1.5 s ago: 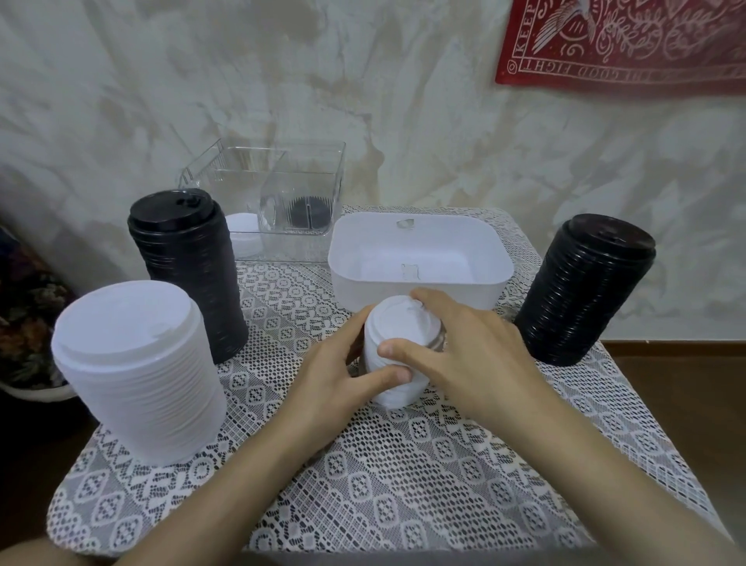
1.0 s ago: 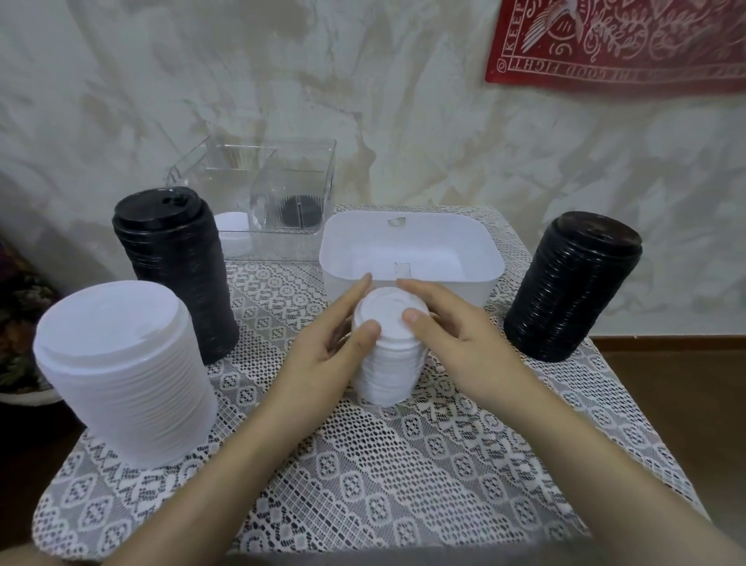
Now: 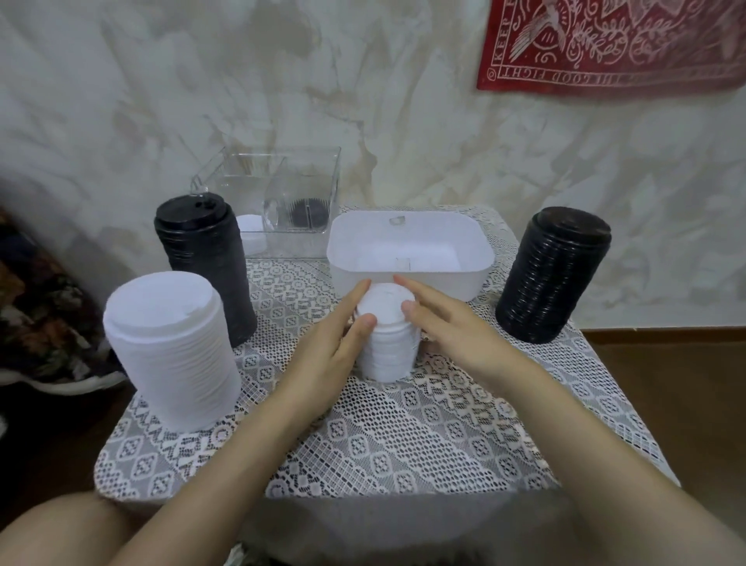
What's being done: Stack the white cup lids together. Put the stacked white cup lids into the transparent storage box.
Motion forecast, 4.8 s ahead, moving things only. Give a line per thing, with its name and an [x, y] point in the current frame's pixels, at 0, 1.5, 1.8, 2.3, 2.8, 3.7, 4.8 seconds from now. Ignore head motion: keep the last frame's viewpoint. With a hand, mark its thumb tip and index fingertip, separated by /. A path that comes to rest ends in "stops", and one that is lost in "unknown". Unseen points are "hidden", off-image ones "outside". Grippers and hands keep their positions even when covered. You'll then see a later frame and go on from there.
short stack of small white lids: [388, 331] [354, 146] [338, 95] outside [247, 16] [287, 162] [292, 172]
left hand: [375, 310]/[369, 275] [333, 145]/[340, 144] [321, 97]/[312, 102] [299, 12]/[304, 13] [236, 30]/[243, 41] [288, 171]/[286, 182] [286, 182]/[281, 189]
right hand: [397, 302]/[393, 273] [361, 147]/[360, 128] [346, 105]/[346, 94] [325, 1]/outside [261, 23]/[261, 24] [291, 161]/[301, 166] [298, 177]/[313, 182]

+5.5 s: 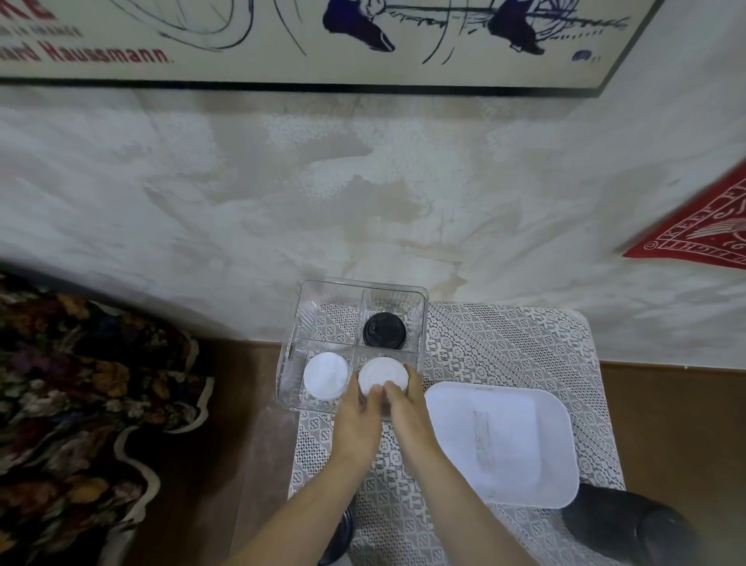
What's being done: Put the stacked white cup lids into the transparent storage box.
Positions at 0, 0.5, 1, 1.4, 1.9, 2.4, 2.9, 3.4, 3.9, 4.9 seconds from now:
stack of black lids: [340, 533] [340, 533] [340, 533] [340, 533] [340, 533] [340, 533] [340, 533] [340, 533] [327, 515] [320, 453]
left hand: [376, 386]/[375, 372] [374, 379]/[367, 367] [374, 381]/[367, 365] [374, 392]/[379, 387] [371, 402]/[372, 379] [364, 410]/[363, 367] [328, 441]/[331, 417] [289, 489]/[310, 484] [298, 503]/[317, 498] [281, 455]/[318, 427]
right hand: [387, 385]/[398, 362] [383, 383]/[392, 365] [380, 382]/[392, 364] [386, 390]/[404, 368] [387, 395]/[393, 369] [388, 396]/[398, 360] [381, 447]/[380, 406] [358, 495]/[360, 472] [341, 485]/[337, 477] [351, 430]/[329, 425]

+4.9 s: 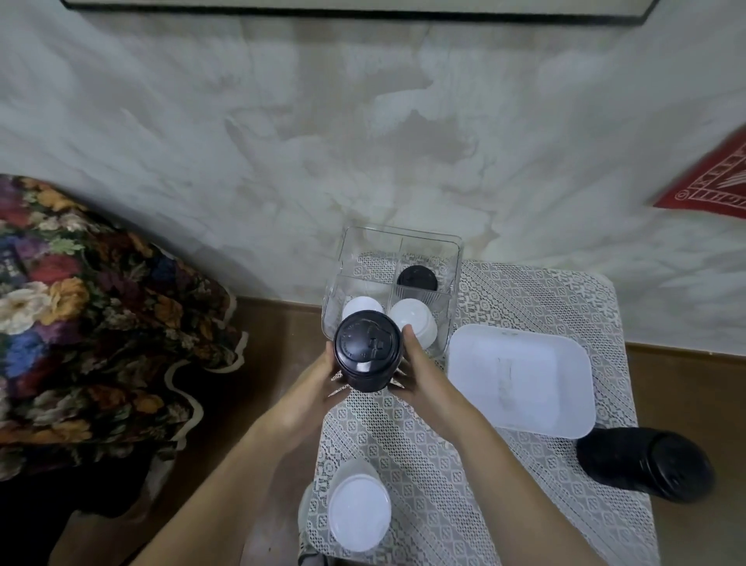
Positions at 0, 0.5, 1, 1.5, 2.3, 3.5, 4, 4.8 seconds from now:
stack of black lids: [368, 349] [400, 302] [362, 224] [362, 211] [367, 221] [364, 238] [367, 243] [369, 247]
left hand: [339, 341]/[362, 341] [369, 290]/[383, 288] [327, 206]/[356, 234] [339, 207]/[361, 219] [345, 207]/[369, 220] [344, 215]/[368, 231] [363, 236]/[369, 234] [363, 228]/[365, 229]
right hand: [398, 328]/[374, 333] [429, 283]/[406, 283] [390, 210]/[374, 221] [383, 189]/[372, 206] [383, 217]/[374, 217] [381, 246]/[380, 236] [382, 232]/[380, 240] [386, 237]/[384, 236]

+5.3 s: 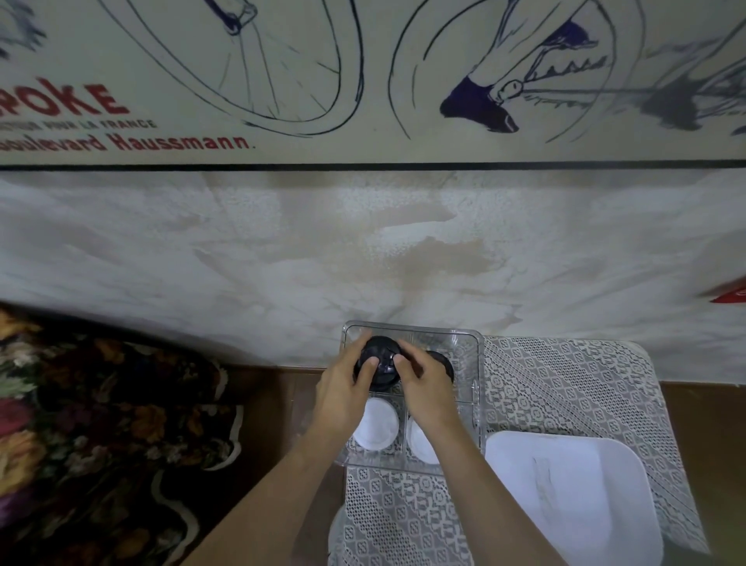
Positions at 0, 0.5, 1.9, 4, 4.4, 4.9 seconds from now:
tall stack of large white lids: hidden hidden outside [383, 457] [374, 447] [373, 428]
left hand: [371, 355]/[368, 330] [370, 355]/[364, 326] outside [348, 441]/[362, 430] [341, 431]/[361, 410] [342, 403]/[363, 397]
right hand: [397, 354]/[395, 339] [390, 360]/[387, 336] outside [405, 413]/[384, 446] [401, 396]/[372, 425] [402, 381]/[388, 422]

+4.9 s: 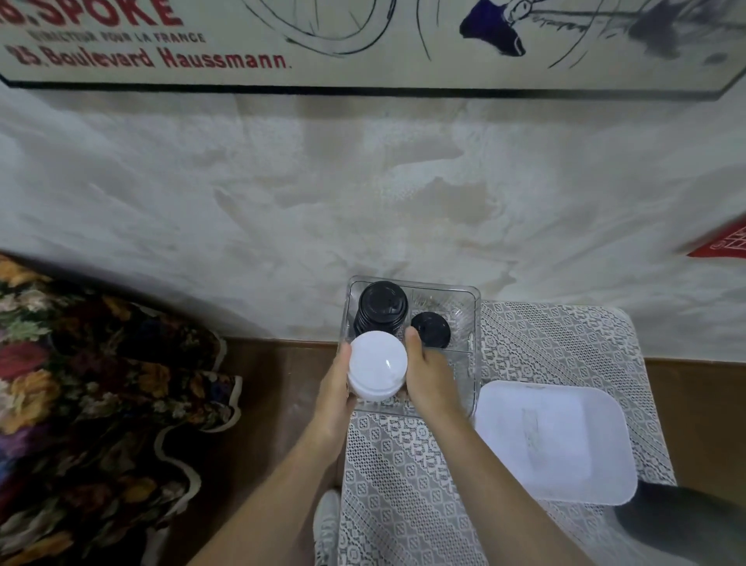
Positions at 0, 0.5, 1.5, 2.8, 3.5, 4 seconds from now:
short stack of small white lids: [440, 377] [440, 377] [440, 377] [442, 383] [439, 379] [449, 391]
left hand: [351, 339]/[368, 342] [351, 341]/[369, 349] [364, 373]/[360, 352] [436, 415]/[430, 376] [436, 396]/[424, 367] [447, 486]/[445, 443]
right hand: [406, 321]/[392, 362] [378, 355]/[382, 346] [389, 367]/[397, 344] [459, 414]/[442, 389] [473, 421]/[442, 376] [485, 480]/[481, 441]

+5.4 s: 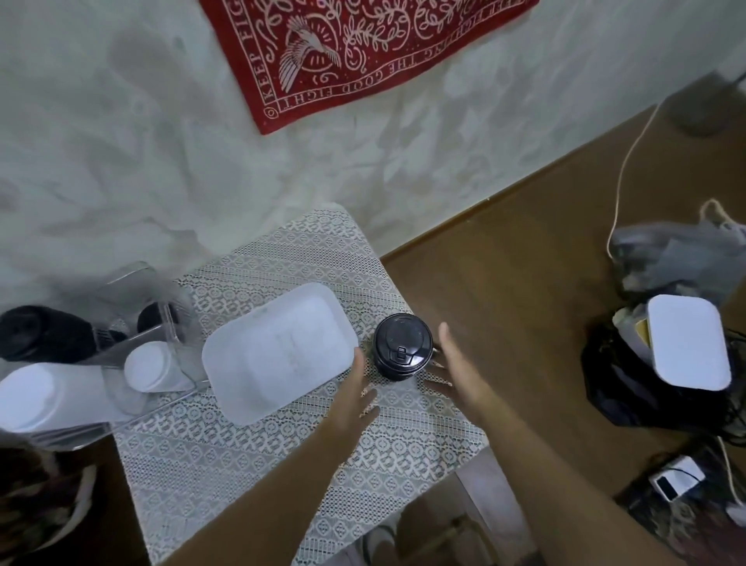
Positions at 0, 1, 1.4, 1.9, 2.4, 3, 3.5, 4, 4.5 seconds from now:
stack of black lids: [402, 345] [406, 345] [344, 327] [103, 294] [69, 282] [81, 290] [102, 299] [110, 305] [119, 306]
left hand: [363, 348]/[363, 350] [374, 337]/[385, 338] [290, 333]/[320, 332] [3, 301]/[96, 297] outside/[57, 279] outside/[82, 291] [53, 298]/[89, 302] [58, 297]/[92, 306] [89, 308]/[65, 303]
right hand: [439, 323]/[420, 338] [426, 324]/[408, 331] [351, 299]/[340, 308] [76, 257]/[104, 279] [41, 246]/[65, 270] [58, 249]/[81, 281] [83, 261]/[99, 284] [100, 282]/[113, 285] [106, 288]/[121, 278]

